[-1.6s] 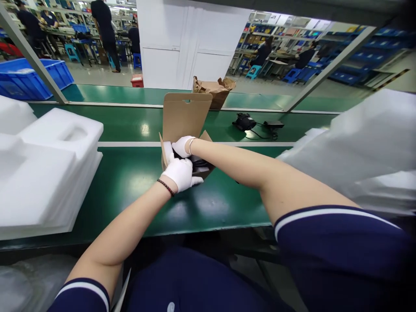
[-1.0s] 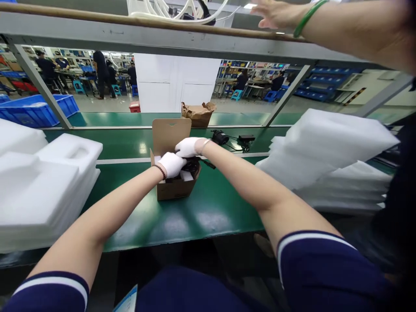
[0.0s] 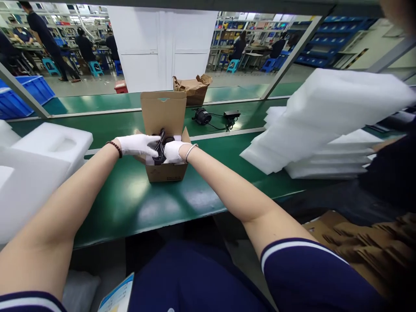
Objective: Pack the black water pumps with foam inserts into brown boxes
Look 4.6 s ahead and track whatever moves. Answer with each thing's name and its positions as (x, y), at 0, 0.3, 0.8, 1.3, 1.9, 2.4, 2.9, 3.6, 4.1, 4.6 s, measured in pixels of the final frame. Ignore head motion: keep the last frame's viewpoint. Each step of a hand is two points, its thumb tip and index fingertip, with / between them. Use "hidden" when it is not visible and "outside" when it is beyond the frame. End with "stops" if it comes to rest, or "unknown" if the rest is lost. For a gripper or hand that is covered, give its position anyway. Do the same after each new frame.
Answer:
brown cardboard box: (166, 154) (169, 155) (171, 149) (172, 151) (173, 150) (172, 157) (171, 155) (171, 155) (171, 154) (192, 139)
right hand: (167, 163)/(170, 160) (165, 159)/(171, 148) (168, 158)/(166, 139) (170, 160)/(170, 149) (177, 138)/(181, 126) (188, 144)/(179, 140) (191, 160)/(185, 155) (176, 171)/(180, 176) (177, 170)/(175, 166) (183, 163)/(188, 148)

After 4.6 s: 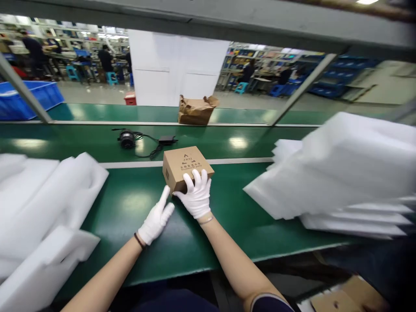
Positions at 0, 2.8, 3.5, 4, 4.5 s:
brown cardboard box: (187, 168) (150, 146) stops
brown cardboard box: hidden (172, 257) (192, 273) (188, 244) (149, 193)
left hand: (171, 206)/(169, 187) (176, 298)/(180, 285) outside/(186, 291) (144, 219)/(143, 210) (138, 198)/(116, 174)

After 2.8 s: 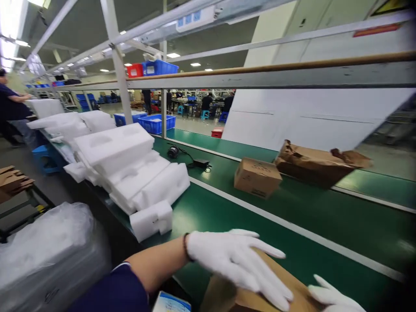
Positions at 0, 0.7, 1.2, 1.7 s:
brown cardboard box: (266, 290) outside (273, 310) (234, 221)
left hand: outside outside (227, 239)/(222, 232) (225, 217)/(206, 189)

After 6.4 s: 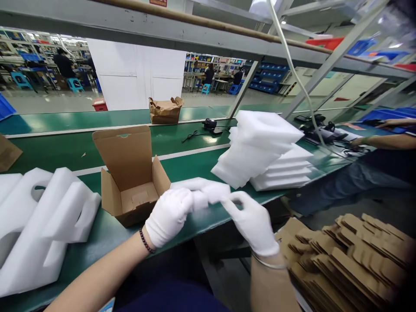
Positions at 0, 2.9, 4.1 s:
black water pump with cable: (209, 126) (209, 126) (162, 127)
white foam insert with hole: (202, 192) (214, 196) hidden
black power adapter with cord: hidden (172, 168) (179, 176)
left hand: (198, 203)/(207, 203) (126, 209)/(128, 198) (122, 196)/(126, 187)
right hand: (212, 198)/(217, 200) (165, 233)/(159, 227) (163, 128)/(165, 130)

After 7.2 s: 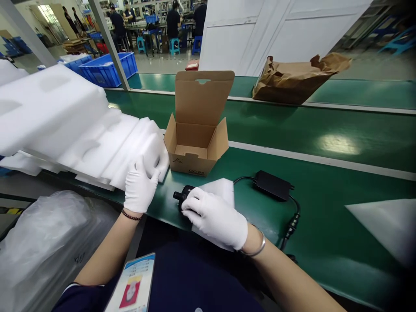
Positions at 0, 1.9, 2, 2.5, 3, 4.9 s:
black water pump with cable: (188, 199) (196, 205) (199, 206) (194, 206) (188, 206) hidden
white foam insert with hole: (218, 194) (219, 207) (219, 207) (220, 211) (221, 194) hidden
white foam insert with hole: (155, 158) (177, 199) (181, 192) (180, 189) (177, 208) hidden
left hand: (157, 168)/(141, 154) (169, 190)/(171, 180) (200, 204)/(197, 185) (232, 220)/(226, 187) (217, 189)/(219, 178) unknown
right hand: (185, 209)/(186, 212) (221, 237)/(231, 221) (254, 278)/(257, 253) (280, 186)/(260, 194) (185, 225)/(203, 212) unknown

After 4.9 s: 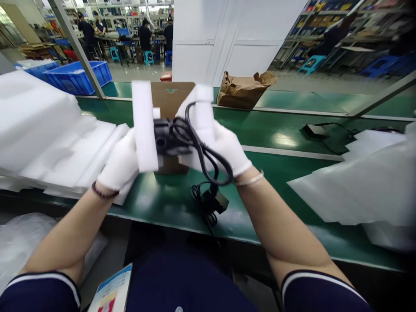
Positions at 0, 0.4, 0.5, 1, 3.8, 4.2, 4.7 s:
brown cardboard box: (172, 108) (172, 108) (172, 108) (172, 108) (172, 108) (172, 108) (199, 137)
black water pump with cable: hidden (173, 136) (172, 141) (173, 143) (187, 164) (195, 149) (195, 135)
white foam insert with hole: hidden (187, 127) (185, 130) (200, 157) (200, 157) (200, 157) hidden
white foam insert with hole: hidden (158, 133) (158, 138) (161, 139) (161, 139) (161, 139) (182, 130)
black power adapter with cord: (215, 200) (215, 200) (215, 200) (206, 190) hidden hidden hidden

